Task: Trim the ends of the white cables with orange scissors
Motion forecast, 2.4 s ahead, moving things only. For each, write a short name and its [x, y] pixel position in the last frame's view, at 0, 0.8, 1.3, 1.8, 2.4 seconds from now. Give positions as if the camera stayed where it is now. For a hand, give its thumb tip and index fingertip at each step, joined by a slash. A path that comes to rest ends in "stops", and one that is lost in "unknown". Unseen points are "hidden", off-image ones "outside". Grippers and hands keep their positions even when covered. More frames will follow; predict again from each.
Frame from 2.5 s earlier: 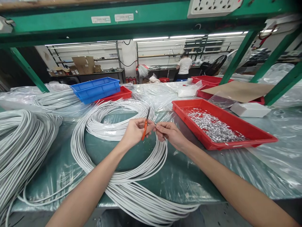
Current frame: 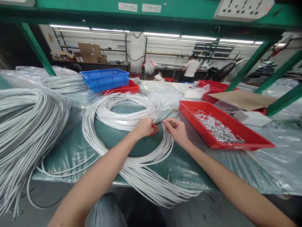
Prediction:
white cable: [172, 144] [208, 205] hidden hidden hidden
left hand: [153, 129]/[152, 129] [156, 126]/[156, 129] [158, 128]/[156, 129] [160, 127]/[156, 130] [163, 126]/[159, 129]
right hand: [163, 120]/[164, 124] [246, 193]/[235, 174] [213, 199]/[211, 193] [174, 131]/[177, 129] [173, 125]/[172, 124]

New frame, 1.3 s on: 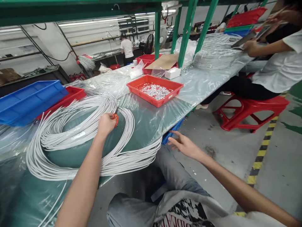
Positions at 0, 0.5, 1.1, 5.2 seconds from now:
white cable: hidden hidden [137, 127] [141, 133]
left hand: [117, 118]/[117, 121] [117, 117]/[116, 121] [119, 115]/[118, 119] [123, 115]/[121, 121]
right hand: [167, 138]/[168, 135] [131, 113]/[133, 110] [126, 109]/[125, 109] [168, 75]/[165, 76]

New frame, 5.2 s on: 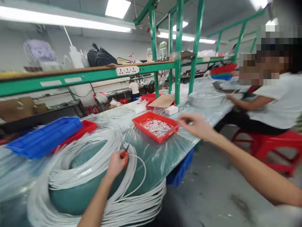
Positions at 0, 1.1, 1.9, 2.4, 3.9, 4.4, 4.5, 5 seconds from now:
orange scissors: [126, 156] [120, 155] [123, 156] stops
white cable: [145, 175] [141, 168] [139, 163] stops
left hand: [129, 154]/[126, 160] [125, 151]/[124, 154] [128, 155]/[125, 161] [129, 156]/[125, 162] [129, 152]/[128, 161] [128, 154]/[126, 158] [128, 154]/[126, 159] [128, 156]/[125, 162]
right hand: [163, 125]/[162, 125] [123, 150]/[127, 156] [126, 144]/[127, 149] [126, 146]/[127, 151] [127, 145]/[130, 149] [127, 142]/[127, 146] [127, 142]/[127, 147] [126, 145]/[127, 150]

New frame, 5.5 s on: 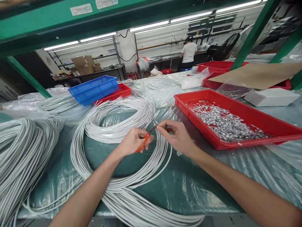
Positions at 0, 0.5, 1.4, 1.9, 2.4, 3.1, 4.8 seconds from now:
orange scissors: [145, 139] [143, 138] [140, 132] [142, 132] [140, 131] [140, 139] [143, 134]
white cable: [169, 159] [169, 159] [167, 161] [168, 165] [169, 163] [167, 162] hidden
left hand: [156, 139]/[148, 147] [155, 134]/[151, 142] [153, 131]/[149, 138] [154, 131]/[150, 135] [151, 130]/[148, 136] [140, 141]/[140, 144] [143, 135]/[142, 137]
right hand: [158, 127]/[159, 132] [159, 126]/[158, 131] [153, 133]/[153, 138] [155, 132]/[155, 138] [155, 131]/[154, 137] [156, 127]/[157, 131] unknown

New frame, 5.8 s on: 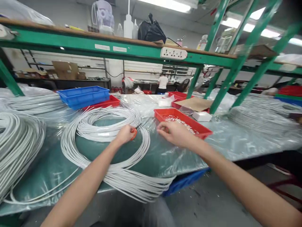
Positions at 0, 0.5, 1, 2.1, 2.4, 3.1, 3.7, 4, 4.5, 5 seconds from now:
orange scissors: [134, 132] [140, 135] [144, 134] [139, 135] stops
left hand: [134, 133]/[132, 135] [141, 136]/[137, 139] [143, 136]/[139, 140] [144, 136]/[138, 139] [146, 135]/[138, 139] [146, 134]/[138, 139] [148, 133]/[143, 141] [148, 133]/[143, 141] [147, 136]/[138, 139] [148, 133]/[144, 141]
right hand: [158, 132]/[158, 133] [148, 135]/[151, 136] unknown

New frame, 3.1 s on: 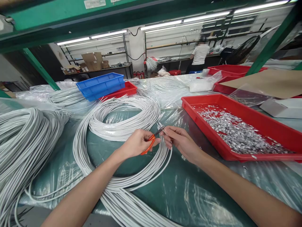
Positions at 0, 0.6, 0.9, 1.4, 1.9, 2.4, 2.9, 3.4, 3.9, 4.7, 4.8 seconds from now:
orange scissors: [151, 141] [151, 144] [151, 143] [152, 143] [150, 144] [146, 135] [147, 138] [146, 136] [146, 136] [145, 139] [145, 140]
white cable: [169, 161] [169, 163] [170, 164] [173, 167] [169, 165] [170, 167] [169, 168] [169, 167] [169, 169] [168, 166] [168, 166]
left hand: [162, 142]/[150, 148] [165, 144]/[156, 152] [165, 144]/[156, 152] [163, 145]/[148, 148] [165, 144]/[158, 154] [159, 133]/[155, 135] [159, 140]/[157, 141] [161, 136]/[157, 140] [161, 135]/[155, 141] [145, 140]/[144, 144] [143, 141]/[143, 145]
right hand: [163, 128]/[162, 136] [164, 132]/[168, 138] [166, 131]/[166, 138] [163, 132]/[163, 140] [166, 132]/[165, 138] [161, 135]/[160, 141] [160, 138]/[159, 144] [159, 138]/[159, 143] [162, 137]/[164, 145] [162, 132]/[164, 137] [162, 133]/[164, 137]

